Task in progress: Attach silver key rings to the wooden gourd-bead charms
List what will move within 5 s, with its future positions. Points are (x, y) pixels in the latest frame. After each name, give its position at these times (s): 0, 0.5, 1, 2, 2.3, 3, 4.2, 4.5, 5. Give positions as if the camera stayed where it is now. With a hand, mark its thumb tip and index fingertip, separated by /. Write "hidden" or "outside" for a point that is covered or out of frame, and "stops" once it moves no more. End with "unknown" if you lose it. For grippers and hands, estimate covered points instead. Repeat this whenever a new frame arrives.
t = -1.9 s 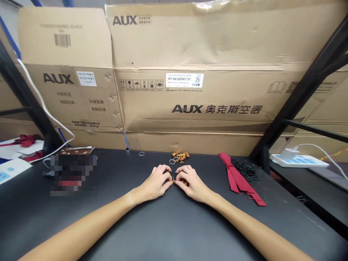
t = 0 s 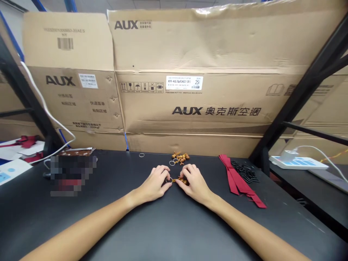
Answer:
silver key ring: (169, 180) (173, 168) stops
wooden gourd-bead charm: (182, 181) (178, 168) stops
silver key ring: (141, 155) (141, 155) (141, 155) (141, 155) (141, 155) hidden (176, 182) (176, 184) (173, 186)
wooden gourd-bead charm: (185, 157) (185, 157) (185, 157) (185, 157) (185, 157) (185, 157) (187, 159) (188, 168) (184, 175)
left hand: (171, 183)/(169, 183) (172, 183)/(171, 172) (170, 181)/(167, 168) (169, 181)/(168, 168) (169, 181)/(168, 169) (155, 164)/(147, 156) (174, 188)/(177, 186) stops
right hand: (178, 179)/(182, 180) (179, 179)/(179, 174) (177, 183)/(176, 170) unknown

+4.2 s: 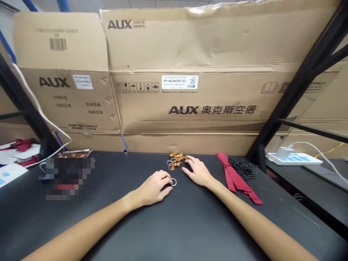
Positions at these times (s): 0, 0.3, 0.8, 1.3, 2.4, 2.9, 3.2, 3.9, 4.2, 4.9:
wooden gourd-bead charm: (184, 158) (186, 167) (182, 174) (183, 176) (179, 179) (178, 184) (178, 184) hidden hidden hidden
left hand: (172, 188)/(175, 186) (171, 187)/(175, 187) (172, 190)/(174, 188) (172, 189)/(173, 187) (170, 181)/(169, 186) (172, 179)/(171, 185) (171, 176)/(170, 182) (171, 180)/(171, 186) stops
right hand: (184, 167)/(184, 162) (189, 170)/(185, 170) (182, 176)/(179, 175) (182, 177)/(180, 178) (178, 177)/(180, 182) (175, 178)/(177, 182) (175, 177)/(178, 182) (175, 181)/(175, 186) (175, 181)/(175, 184) (175, 183)/(175, 186)

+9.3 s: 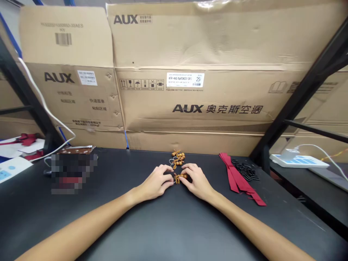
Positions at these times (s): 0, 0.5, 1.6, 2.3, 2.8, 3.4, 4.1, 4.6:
silver key ring: (173, 180) (170, 174) (168, 163) (168, 163) (168, 163) (168, 163) (171, 176) (171, 178)
wooden gourd-bead charm: (181, 177) (177, 172) (176, 163) (176, 163) (176, 163) (176, 163) (178, 175) (176, 179)
left hand: (173, 182)/(173, 185) (169, 177)/(169, 176) (168, 183)/(170, 167) (171, 190)/(174, 171) unknown
right hand: (180, 177)/(181, 177) (184, 172)/(184, 170) (181, 179)/(182, 164) (178, 185)/(179, 167) unknown

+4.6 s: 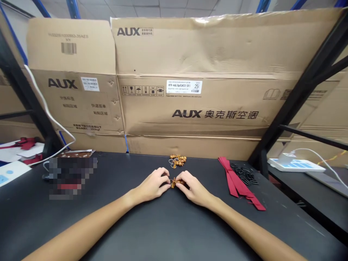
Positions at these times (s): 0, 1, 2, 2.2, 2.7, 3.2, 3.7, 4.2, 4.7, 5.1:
silver key ring: (173, 165) (173, 165) (173, 165) (173, 165) (173, 165) (173, 165) (173, 165) (173, 165) (173, 165) (175, 173)
silver key ring: (171, 182) (172, 185) (173, 185) (173, 186) (173, 185) (173, 185) (172, 186) (173, 185) (164, 175) (158, 168)
wooden gourd-bead charm: (176, 183) (178, 186) (179, 184) (178, 185) (179, 185) (179, 186) (178, 188) (182, 180) (187, 173) (187, 173)
left hand: (170, 185)/(171, 186) (173, 191)/(173, 188) (175, 191)/(173, 191) (176, 195)/(173, 193) (173, 189)/(174, 191) (174, 190)/(171, 191) (174, 191)/(174, 190) (173, 188)/(172, 191) (166, 173)/(168, 168) (176, 182)/(179, 179)
right hand: (178, 184)/(176, 186) (177, 184)/(177, 185) (177, 184)/(177, 185) (178, 186)/(177, 186) (178, 185)/(178, 185) (178, 186)/(177, 186) (178, 186)/(177, 187) (182, 177)/(182, 180) (190, 171)/(185, 168) (187, 174)/(182, 169)

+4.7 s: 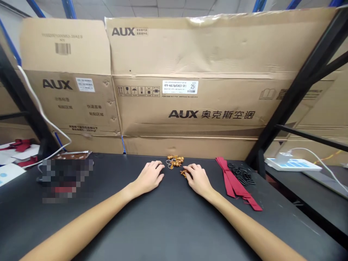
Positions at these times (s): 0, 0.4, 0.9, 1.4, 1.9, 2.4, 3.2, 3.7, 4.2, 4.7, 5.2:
silver key ring: (170, 166) (172, 174) (175, 187) (174, 182) (174, 184) (171, 187) (172, 187) (172, 186) (172, 187) (166, 181) (162, 176)
wooden gourd-bead charm: (175, 165) (175, 170) (178, 181) (179, 180) (182, 179) (179, 182) (177, 185) (177, 185) (176, 186) (185, 174) hidden
silver key ring: (161, 176) (155, 169) stops
left hand: (164, 174)/(166, 169) (174, 183)/(176, 179) (172, 192)/(177, 189) (172, 190)/(175, 186) (171, 188)/(175, 187) (173, 191)/(172, 189) (172, 187)/(173, 191) (172, 188)/(172, 191) (173, 188)/(172, 192) (160, 174)/(160, 175) (176, 173)/(173, 169)
right hand: (188, 171)/(183, 169) (185, 175)/(179, 169) (179, 183)/(178, 182) (180, 180)/(179, 180) (182, 178)/(183, 179) (180, 182)/(180, 181) (177, 185)/(177, 188) (178, 183)/(178, 186) (177, 184)/(177, 187) (183, 175)/(182, 171) (187, 172)/(184, 172)

